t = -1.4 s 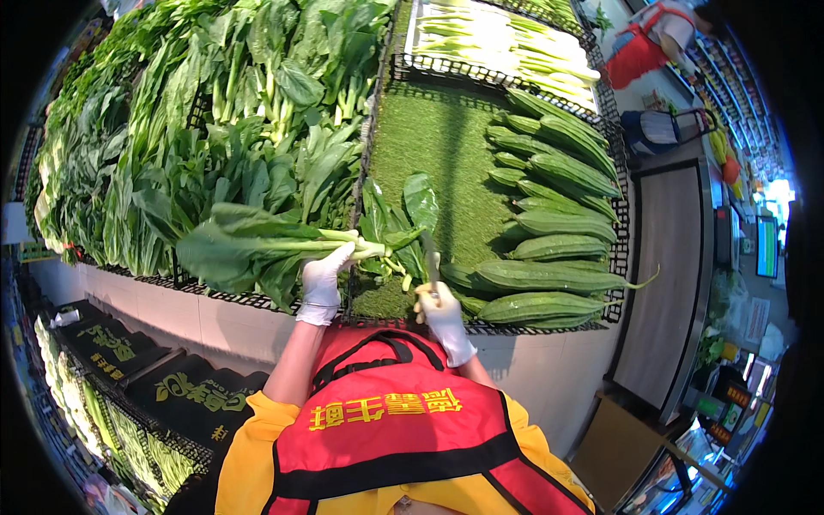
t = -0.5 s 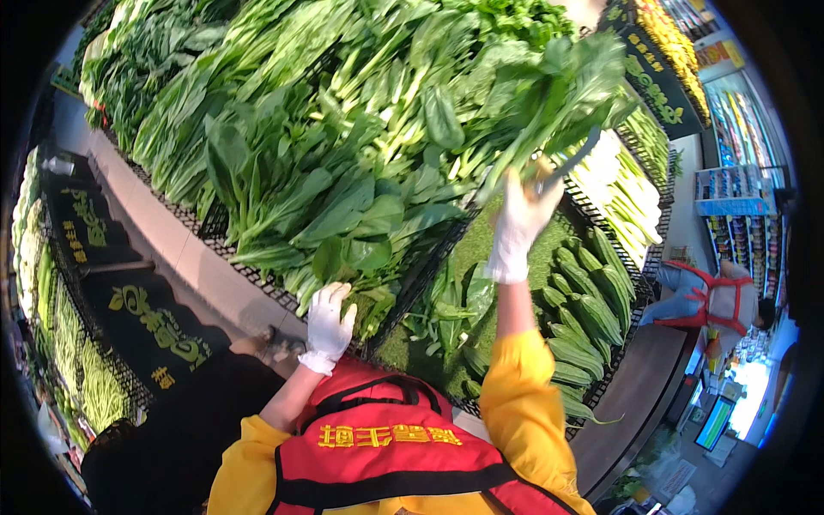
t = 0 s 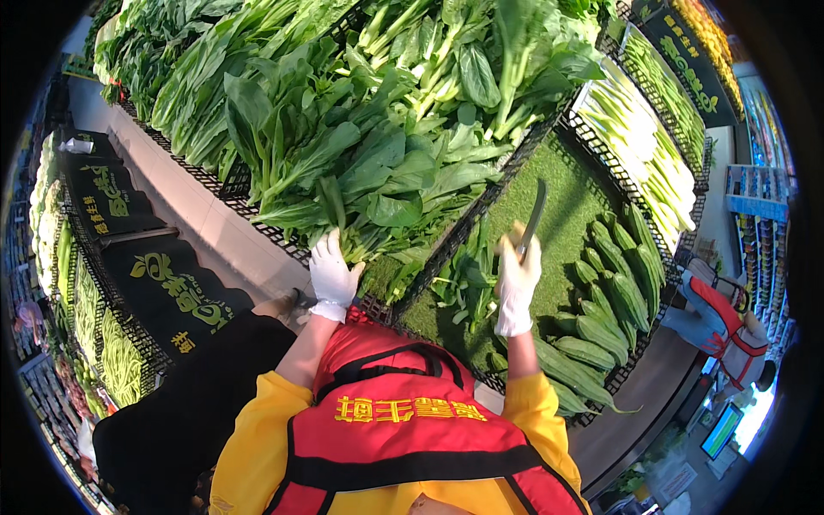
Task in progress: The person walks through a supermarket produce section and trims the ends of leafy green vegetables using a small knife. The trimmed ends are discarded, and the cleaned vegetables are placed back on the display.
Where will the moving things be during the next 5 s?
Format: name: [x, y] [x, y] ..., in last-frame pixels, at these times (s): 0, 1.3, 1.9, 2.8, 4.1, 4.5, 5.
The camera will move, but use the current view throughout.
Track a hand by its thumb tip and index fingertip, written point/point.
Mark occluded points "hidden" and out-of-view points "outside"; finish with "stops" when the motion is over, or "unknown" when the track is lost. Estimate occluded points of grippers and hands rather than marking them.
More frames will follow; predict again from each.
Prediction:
small curved knife: [530, 229] [526, 316] [518, 308] [536, 310] hidden [512, 320] [573, 227]
bunch of leafy greens: [425, 193] [425, 193] [408, 201] [498, 260] [401, 277] [399, 226] [564, 141]
left hand: [357, 262]/[337, 230] [456, 291]/[447, 265] [344, 247]/[350, 217] [452, 296]/[450, 296] [461, 307]/[461, 294] [454, 300]/[453, 278] [380, 268]/[368, 241]
right hand: [506, 241]/[516, 226] [501, 331]/[513, 319] [494, 327]/[504, 313] [492, 334]/[511, 310] [461, 319]/[464, 310] [477, 336]/[490, 327] [525, 231]/[548, 215]

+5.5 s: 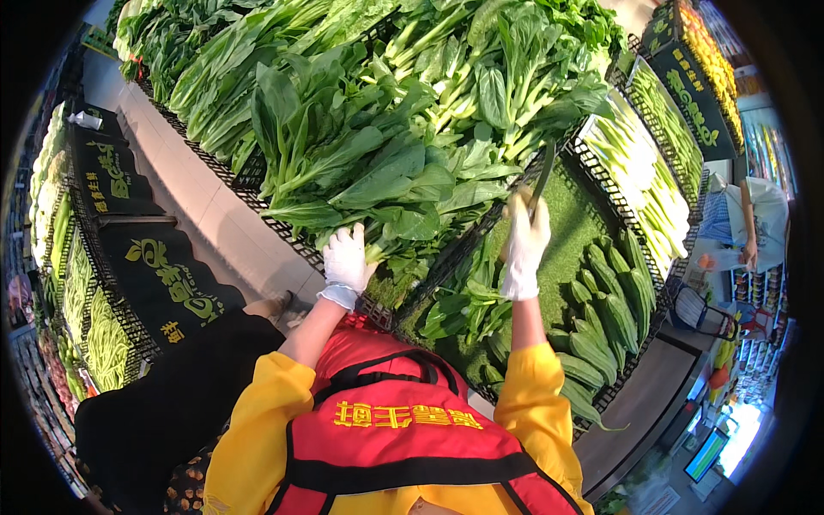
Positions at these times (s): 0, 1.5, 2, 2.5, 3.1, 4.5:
small curved knife: [541, 184] [513, 361] [494, 346] [492, 336] [539, 359] [417, 216]
bunch of pale-stemmed greens: [418, 212] [436, 239] [433, 243] [440, 232] [526, 245] [544, 118]
bunch of large dark-leaved greens: hidden hidden hidden hidden [370, 186] [266, 143]
left hand: [373, 264]/[356, 224] [482, 315]/[488, 298] [494, 318]/[495, 300] [489, 312]/[493, 297] [355, 235]/[346, 200] [280, 175]/[297, 166]
right hand: [517, 202]/[521, 191] [480, 367]/[491, 363] [475, 356]/[480, 353] [477, 344]/[472, 341] [525, 386]/[518, 352] [398, 244]/[407, 224]

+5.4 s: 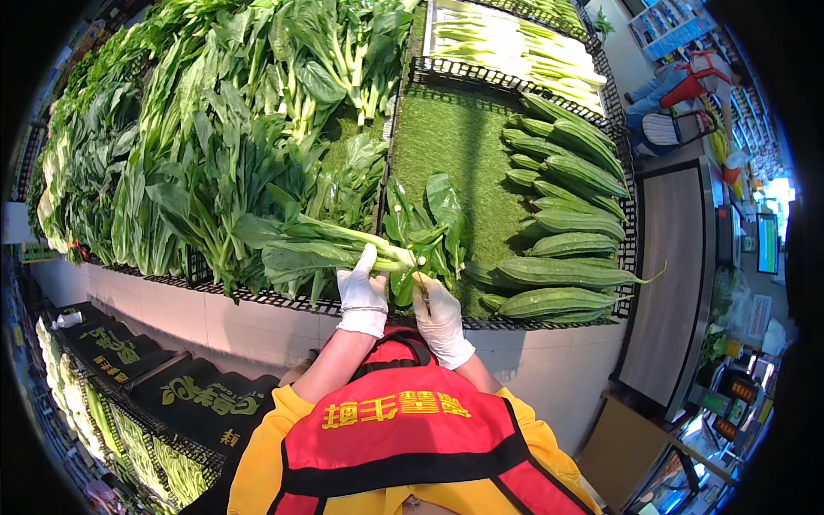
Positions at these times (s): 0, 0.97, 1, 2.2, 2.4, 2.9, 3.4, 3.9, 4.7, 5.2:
small curved knife: [422, 283] [470, 264] [470, 263] [454, 273] [457, 284] [424, 278] [424, 278] [465, 255] [471, 249] [452, 240]
bunch of large dark-leaved greens: [322, 245] [191, 169] [194, 170] [198, 185] stops
bunch of thin-stemmed greens: [331, 226] [331, 226] [331, 226] [353, 224] [319, 229] [320, 256] [322, 255] [332, 231] [439, 214] [418, 195]
small sprig of greens: hidden hidden hidden hidden hidden [358, 180] [358, 180] [358, 180] [347, 205] [341, 215]
left hand: [369, 247]/[363, 237] [218, 219]/[199, 205] [211, 218]/[191, 205] [362, 258]/[377, 260] [375, 258]/[374, 237] [376, 254]/[380, 248] [373, 254]/[381, 250] [389, 246]/[395, 236] [350, 271]/[338, 262] [375, 270]/[376, 240]
right hand: [416, 289]/[418, 274] [459, 286]/[455, 282] [459, 286]/[456, 282] [445, 296]/[443, 290] [445, 307]/[444, 296] [425, 295]/[425, 280] [427, 292]/[427, 282] [441, 280]/[443, 269] [440, 277]/[451, 263] [415, 273]/[429, 255]

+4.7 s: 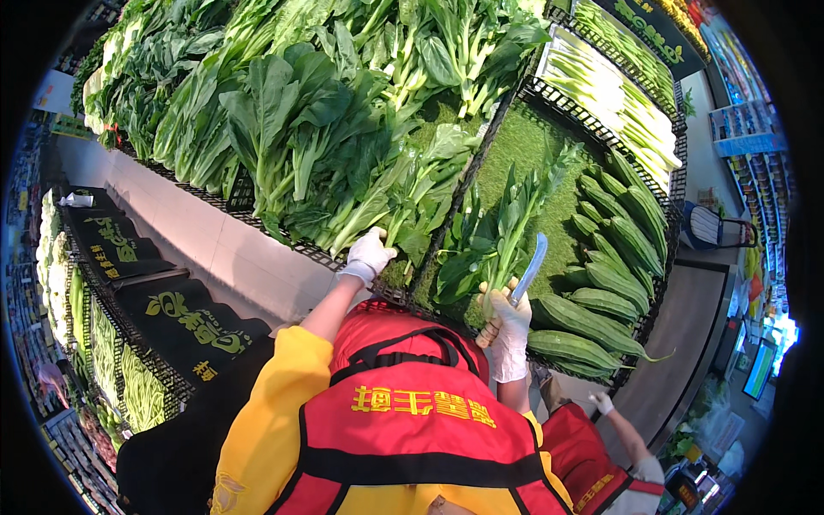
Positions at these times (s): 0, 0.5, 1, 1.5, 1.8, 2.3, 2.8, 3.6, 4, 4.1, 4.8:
small curved knife: [528, 274] [517, 260] [507, 263] [499, 266] [499, 281] [474, 275] [519, 282] [523, 280] hidden hidden hidden
bunch of thin-stemmed greens: [515, 232] [507, 208] [414, 187] [426, 191] [427, 213] [423, 222] [413, 171] [508, 234] [440, 198] [411, 187] [402, 191]
loose green leaf: hidden hidden hidden hidden hidden hidden hidden [417, 204] [364, 222] [357, 221] [355, 225]
left hand: [396, 251]/[386, 238] [438, 262]/[442, 232] [430, 219]/[444, 231] [445, 236]/[453, 230] [463, 237]/[466, 226] [461, 242]/[462, 234] [454, 242]/[454, 236] [420, 249]/[418, 226] [354, 210]/[358, 202] [354, 214]/[358, 205] [342, 224]/[340, 215]
right hand: [494, 290]/[502, 280] [474, 279]/[489, 266] [437, 250]/[449, 240] [468, 284]/[470, 283] [482, 299]/[485, 294] [467, 291]/[469, 289] [490, 296]/[493, 286] [496, 277]/[517, 254] [428, 253]/[458, 227] [400, 238]/[430, 213] [394, 243]/[429, 218]

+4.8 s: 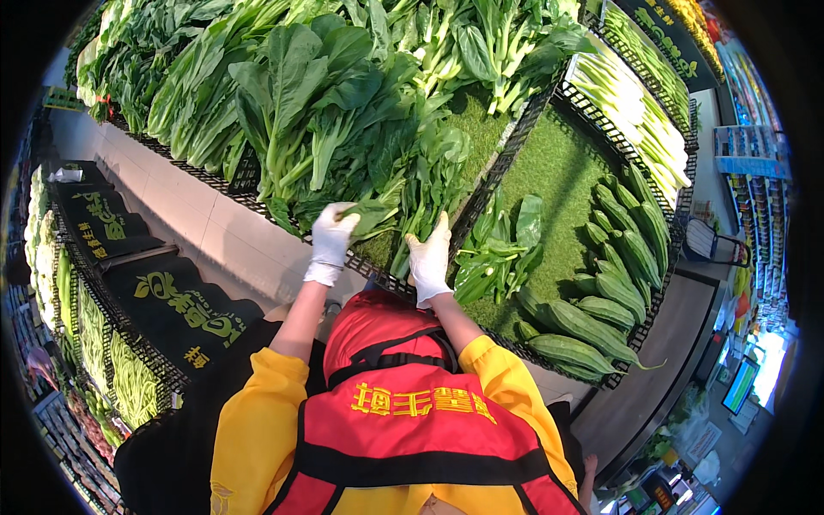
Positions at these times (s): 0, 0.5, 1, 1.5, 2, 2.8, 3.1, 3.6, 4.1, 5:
small curved knife: hidden [527, 252] [537, 296] [509, 276] [516, 281] [501, 277] [518, 298] [510, 290] [488, 267] [509, 282]
bunch of thin-stemmed greens: [427, 187] [434, 239] stops
loose green leaf: [369, 216] [455, 245] hidden hidden hidden hidden hidden hidden hidden hidden
bunch of light green leafy stalks: hidden [376, 213] [378, 199] [414, 180] [424, 198] [437, 200] [429, 183] [426, 194] [434, 208] [434, 208]
bunch of long dark greens: hidden hidden hidden hidden hidden hidden hidden hidden [364, 148] [441, 98]
left hand: [356, 215]/[354, 205] [441, 245]/[441, 226] [367, 231]/[364, 201] [365, 187]/[372, 190] [478, 231]/[481, 224] [482, 247]/[484, 239] [406, 241]/[404, 206] [417, 235]/[385, 205] [364, 197]/[342, 187] [425, 223]/[424, 201]
right hand: [408, 237]/[446, 213] [492, 270]/[515, 255] [517, 307]/[530, 297] [485, 304]/[499, 282] [499, 303]/[512, 289] [485, 295]/[486, 291] [500, 314]/[501, 308] [494, 312]/[495, 302] [475, 296]/[476, 282] [491, 306]/[495, 295]

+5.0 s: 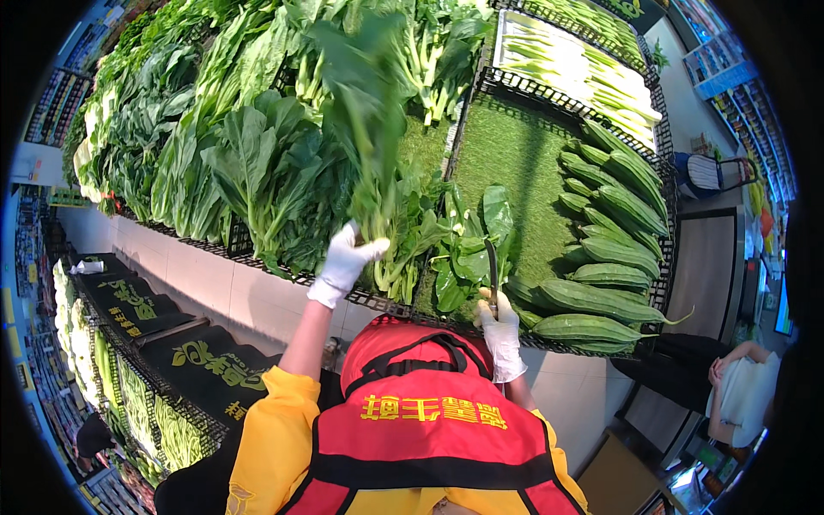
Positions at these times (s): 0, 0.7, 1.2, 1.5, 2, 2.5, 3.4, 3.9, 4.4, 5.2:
small curved knife: [493, 276] [477, 267] [464, 261] [458, 269] [494, 252] [510, 262] [476, 254] [510, 290] [491, 280] [490, 283]
bunch of long dark greens: [367, 129] [409, 194] [406, 202] [406, 202] hidden hidden hidden hidden hidden hidden
thick-stemmed leafy greens: hidden [328, 194] [328, 197] [323, 192] [415, 176] [448, 192] [405, 241] [398, 179] [408, 190] [408, 190]
bunch of dark leafy stalks: hidden hidden hidden hidden hidden hidden hidden [338, 179] [338, 199] [335, 186]
left hand: [384, 240]/[381, 222] [350, 255]/[332, 242] [335, 239]/[323, 219] [316, 224]/[309, 209] [376, 213]/[382, 208] [452, 231]/[456, 209] [451, 256]/[457, 252] [365, 245]/[361, 220] [350, 254]/[332, 238] [320, 241]/[310, 223]
right hand: [480, 303]/[482, 291] [402, 227]/[401, 207] [455, 290]/[458, 274] [449, 299]/[450, 283] [468, 284]/[470, 265] [495, 277]/[507, 268] [469, 273]/[469, 272] [497, 311]/[494, 308] [482, 303]/[480, 299] [481, 307]/[479, 302]

